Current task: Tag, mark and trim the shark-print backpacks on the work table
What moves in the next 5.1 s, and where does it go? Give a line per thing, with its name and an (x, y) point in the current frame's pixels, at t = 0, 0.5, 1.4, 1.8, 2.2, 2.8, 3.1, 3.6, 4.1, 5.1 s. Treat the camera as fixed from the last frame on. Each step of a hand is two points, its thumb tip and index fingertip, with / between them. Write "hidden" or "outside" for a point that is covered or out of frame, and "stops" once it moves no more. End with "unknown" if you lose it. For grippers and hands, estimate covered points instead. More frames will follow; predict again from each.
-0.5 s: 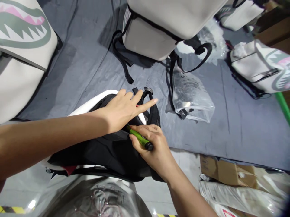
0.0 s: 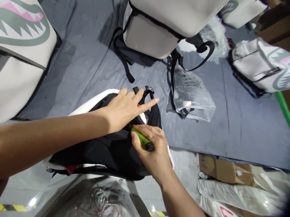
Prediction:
green marker pen: (142, 139) (139, 138) (133, 138) (125, 135) (126, 134) (120, 133) (123, 133) (120, 130) stops
white shark-print backpack with black back: (110, 143) (109, 144) (119, 146) (125, 152) (129, 154) (125, 151) (123, 149) (119, 148) (119, 145) (118, 145)
left hand: (130, 112)/(156, 99) (129, 111)/(156, 99) (109, 118)/(141, 87) (102, 112)/(132, 91) (96, 114)/(130, 87) (97, 112)/(129, 87) (96, 110)/(128, 87) (98, 111)/(129, 87) (101, 112)/(130, 85) (98, 108)/(127, 88)
right hand: (132, 132)/(130, 128) (131, 131)/(128, 128) (124, 133)/(120, 126) (118, 132)/(114, 124) (120, 133)/(118, 127) (111, 130)/(108, 123) (115, 131)/(111, 124) (114, 130)/(111, 124) (113, 129)/(108, 123) (114, 129)/(112, 123)

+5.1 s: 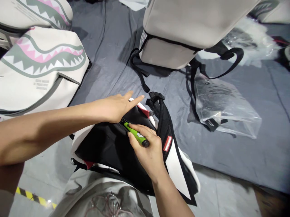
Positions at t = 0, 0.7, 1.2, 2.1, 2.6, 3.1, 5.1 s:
green marker pen: (135, 134) (132, 133) (212, 161) (238, 135) (135, 134) (124, 128) hidden
white shark-print backpack with black back: (132, 149) (134, 151) (134, 151) (140, 156) (128, 183) (114, 172) hidden
small black and red tag: hidden hidden hidden (227, 120) (124, 128) hidden hidden
left hand: (116, 115)/(142, 98) (115, 114)/(141, 97) (115, 110)/(136, 96) (114, 112)/(136, 95) (112, 120)/(110, 98) (108, 130)/(110, 104) outside
right hand: (129, 133)/(127, 127) (126, 131)/(124, 124) (205, 145)/(198, 138) (230, 129)/(221, 125) (138, 132)/(128, 129) (127, 126)/(121, 125) unknown

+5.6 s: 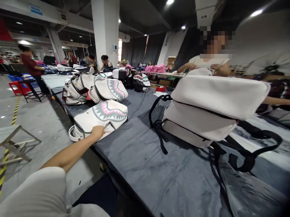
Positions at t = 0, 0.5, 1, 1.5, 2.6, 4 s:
green marker pen: hidden outside (156, 208) (171, 207) outside outside
white shark-print backpack with black back: (100, 121) (127, 155) (128, 180) (127, 172) (133, 171) (133, 165)
left hand: (106, 133)/(103, 130) (93, 121)/(94, 128) (118, 208)/(129, 191) (151, 196)/(157, 188) (152, 193)/(159, 184) (152, 194)/(156, 188)

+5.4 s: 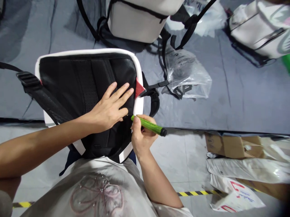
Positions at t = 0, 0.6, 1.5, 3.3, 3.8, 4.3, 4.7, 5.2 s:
green marker pen: (149, 125) (147, 120) (147, 117) hidden hidden hidden (161, 139) (147, 121)
white shark-print backpack with black back: (91, 104) (91, 107) (92, 103) (98, 153) (111, 136) (117, 140) (121, 146) (115, 136)
left hand: (122, 116)/(123, 113) (123, 115)/(120, 116) (122, 114)/(122, 115) (133, 149)/(130, 133) (120, 106)/(137, 70) (123, 111)/(149, 85) (126, 108)/(146, 77) (127, 103)/(153, 75)

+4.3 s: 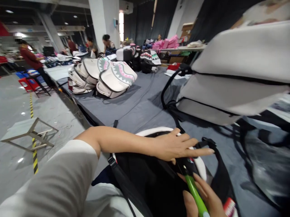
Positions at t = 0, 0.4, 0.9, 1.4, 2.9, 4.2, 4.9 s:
green marker pen: hidden (215, 201) (200, 180) (206, 180) (191, 170) (172, 171) (160, 160)
white shark-print backpack with black back: (161, 178) (163, 186) (158, 174) (158, 175) (161, 174) (164, 190) (166, 193)
left hand: (175, 157)/(207, 149) (178, 157)/(205, 144) (179, 157)/(214, 146) (182, 158)/(210, 150) (175, 149)/(194, 138) (152, 149)/(173, 134) (141, 140)/(160, 126)

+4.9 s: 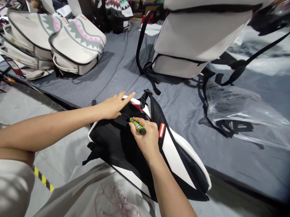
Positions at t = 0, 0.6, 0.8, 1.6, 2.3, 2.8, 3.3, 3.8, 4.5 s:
green marker pen: (137, 126) (129, 120) (127, 118) (129, 118) (127, 119) (126, 117) (237, 136) (232, 134) (140, 115)
white shark-print backpack with black back: (145, 151) (142, 144) (141, 143) (139, 140) (137, 141) (133, 141) (131, 141) (132, 140) (127, 142)
small black and red tag: hidden hidden hidden hidden hidden hidden hidden (236, 126) (131, 111)
left hand: (119, 113)/(134, 93) (116, 109)/(136, 94) (117, 109)/(137, 94) (118, 108)/(136, 94) (118, 109)/(136, 94) (118, 107)/(134, 93) (119, 107)/(132, 93) (119, 107)/(132, 94) (121, 106)/(127, 88)
right hand: (130, 123)/(131, 120) (123, 119)/(122, 115) (122, 117)/(120, 113) (123, 117)/(121, 112) (122, 116)/(121, 113) (120, 116)/(119, 112) (219, 125)/(214, 117) (235, 130)/(228, 132) (142, 115)/(133, 113)

